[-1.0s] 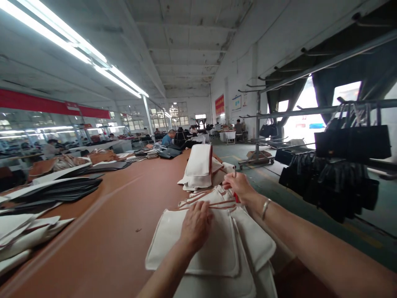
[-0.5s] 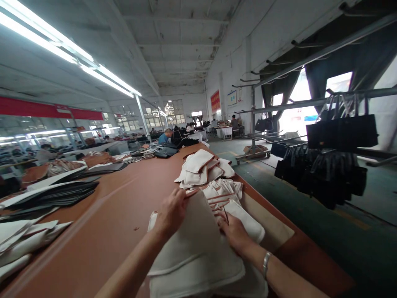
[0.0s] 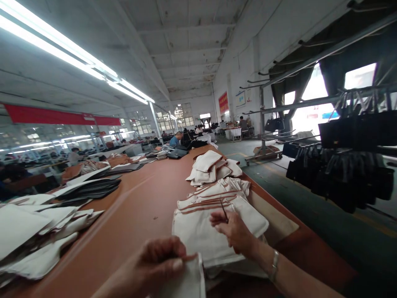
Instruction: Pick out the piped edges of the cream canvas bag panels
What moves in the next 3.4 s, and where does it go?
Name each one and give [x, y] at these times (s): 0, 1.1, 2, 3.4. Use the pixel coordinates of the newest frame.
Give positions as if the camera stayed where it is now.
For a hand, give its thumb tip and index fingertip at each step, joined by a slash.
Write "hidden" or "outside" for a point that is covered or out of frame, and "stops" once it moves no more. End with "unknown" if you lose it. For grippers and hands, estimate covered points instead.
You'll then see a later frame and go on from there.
cream canvas panel with brown trim: [184, 281] outside outside outside
thin metal picking tool: [223, 210] [240, 269] [241, 275] outside
left hand: [180, 257]/[180, 258] [222, 294]/outside outside outside
right hand: [218, 229]/[211, 221] outside outside outside

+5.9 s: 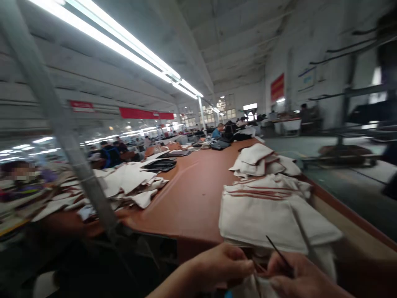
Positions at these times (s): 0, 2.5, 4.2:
cream canvas panel with brown trim: [256, 288] [313, 252] [254, 138]
thin metal picking tool: [279, 254] hidden [291, 145]
left hand: [259, 270]/[252, 285] [311, 286]/[282, 297] [263, 197]/[266, 193]
right hand: [274, 291]/[280, 289] outside [273, 151]/[273, 151]

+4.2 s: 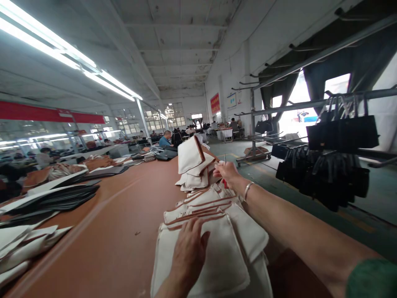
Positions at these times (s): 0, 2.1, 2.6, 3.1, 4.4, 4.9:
cream canvas panel with brown trim: [191, 154] [200, 167] stops
cream canvas panel with brown trim: [203, 257] outside outside outside outside outside
thin metal picking tool: [225, 160] outside outside outside outside outside
left hand: [204, 234]/[206, 225] outside unknown
right hand: [210, 168]/[211, 168] outside outside outside unknown

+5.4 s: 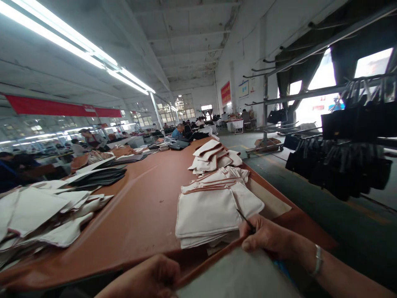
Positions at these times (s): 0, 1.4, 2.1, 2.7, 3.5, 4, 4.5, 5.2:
cream canvas panel with brown trim: [233, 276] [237, 289] [227, 284] [232, 280] [233, 286] [209, 176] [201, 141] [210, 144]
thin metal picking tool: [245, 220] [235, 240] [249, 254] [248, 253] [248, 250] [236, 173] [232, 143] [220, 171]
left hand: outside [230, 279]/[228, 284] [232, 252]/[233, 282] [248, 280]/[230, 294] [227, 254]/[228, 288] unknown
right hand: [244, 251]/[245, 246] [236, 281]/[236, 273] [244, 274]/[247, 280] [251, 297]/[242, 294] [242, 284]/[257, 289] [173, 277]/[177, 266] [220, 145]/[221, 146] [215, 178]/[214, 181]

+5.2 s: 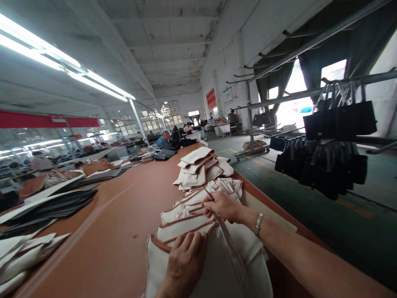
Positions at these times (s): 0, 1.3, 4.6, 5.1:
cream canvas panel with brown trim: [195, 263] outside outside outside
thin metal picking tool: [209, 195] outside outside outside
left hand: [204, 240]/[207, 237] outside unknown
right hand: [203, 206]/[201, 210] outside unknown

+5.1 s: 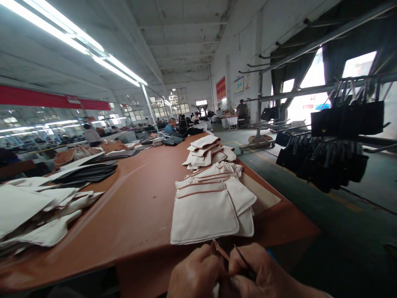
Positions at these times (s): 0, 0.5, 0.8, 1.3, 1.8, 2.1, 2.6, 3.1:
cream canvas panel with brown trim: [222, 277] [225, 281] [230, 280] [229, 277] [221, 277] [223, 267] [225, 255] [220, 276]
thin metal picking tool: [244, 260] [246, 253] [243, 256] [236, 254] [238, 253] [240, 252] [242, 251] [243, 236]
right hand: [229, 286]/[244, 288] [235, 280]/[238, 284] [232, 282]/[243, 286] [234, 278]/[236, 276] [238, 284]/[242, 293] outside/[238, 295] [234, 293]/[246, 286] [237, 262]/[242, 270]

